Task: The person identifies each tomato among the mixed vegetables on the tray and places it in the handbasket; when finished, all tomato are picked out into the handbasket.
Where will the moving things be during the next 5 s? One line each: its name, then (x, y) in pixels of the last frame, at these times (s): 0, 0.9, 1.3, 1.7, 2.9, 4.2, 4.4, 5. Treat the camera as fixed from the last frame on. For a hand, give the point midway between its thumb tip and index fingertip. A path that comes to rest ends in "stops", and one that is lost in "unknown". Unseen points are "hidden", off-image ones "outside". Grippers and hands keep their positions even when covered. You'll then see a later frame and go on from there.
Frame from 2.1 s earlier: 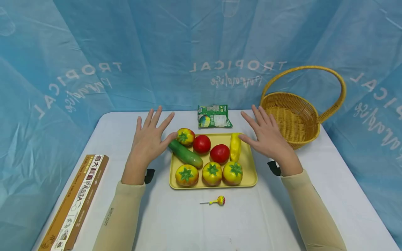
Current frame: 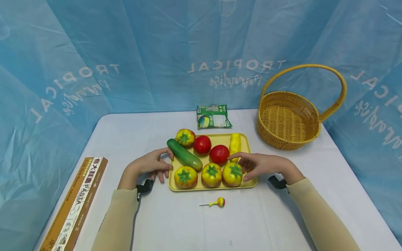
red and yellow tomato: (232, 175) (233, 174) (235, 171) (249, 150) (278, 116) (274, 130) stops
right hand: (231, 169) (230, 171) (232, 167) (247, 148) (274, 114) (259, 113) (250, 117) (219, 152)

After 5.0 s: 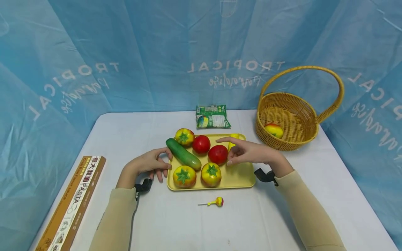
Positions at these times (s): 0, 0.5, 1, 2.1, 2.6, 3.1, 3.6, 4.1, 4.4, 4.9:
red and yellow tomato: (211, 175) (211, 175) (211, 175) (212, 172) (232, 141) (256, 120) (280, 113) (279, 115) (279, 115) (274, 108)
right hand: (218, 152) (211, 168) (207, 172) (207, 169) (228, 139) (252, 117) (275, 109) (275, 110) (276, 109) (271, 107)

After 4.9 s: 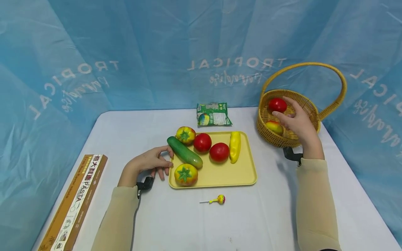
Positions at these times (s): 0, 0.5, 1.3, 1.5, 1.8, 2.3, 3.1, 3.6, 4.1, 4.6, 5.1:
red and yellow tomato: (219, 153) (219, 153) (219, 153) (219, 153) (219, 153) (219, 153) (219, 153) (220, 151) (225, 138) (247, 122) (273, 111)
right hand: (273, 105) (252, 108) (221, 137) (218, 143) (217, 147) (214, 150) (213, 152) (213, 151) (220, 138) (242, 120) (267, 108)

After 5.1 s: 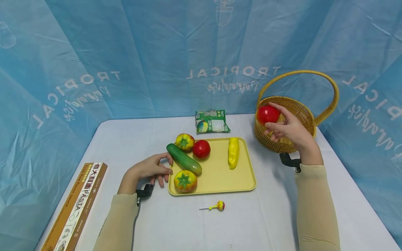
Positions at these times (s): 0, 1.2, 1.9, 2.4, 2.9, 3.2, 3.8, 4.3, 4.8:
red and yellow tomato: (268, 116) (296, 121) stops
right hand: (263, 114) (269, 115) (251, 114) (226, 121) (206, 126) (197, 134) (193, 142) (193, 145) (194, 147)

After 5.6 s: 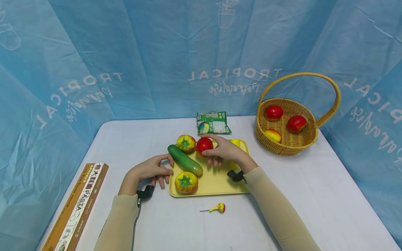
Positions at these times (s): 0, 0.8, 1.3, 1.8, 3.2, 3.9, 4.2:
red and yellow tomato: (205, 146) (225, 127) (253, 116) (273, 115) (273, 123) stops
right hand: (197, 145) (220, 124) (248, 112) (269, 111) (270, 114) (246, 110) (229, 114)

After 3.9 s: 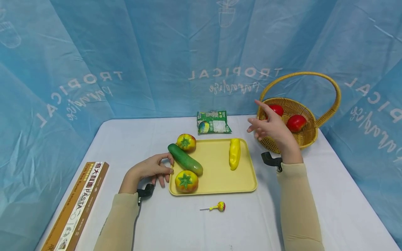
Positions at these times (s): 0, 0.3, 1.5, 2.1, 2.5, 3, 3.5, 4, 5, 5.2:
red and yellow tomato: (186, 143) (186, 143) (186, 143) (186, 143) (186, 142) (187, 142) (191, 136) (199, 128) (235, 119) (246, 117)
right hand: (247, 109) (229, 113) (187, 137) (183, 140) (183, 141) (183, 141) (188, 135) (195, 126) (232, 117) (243, 115)

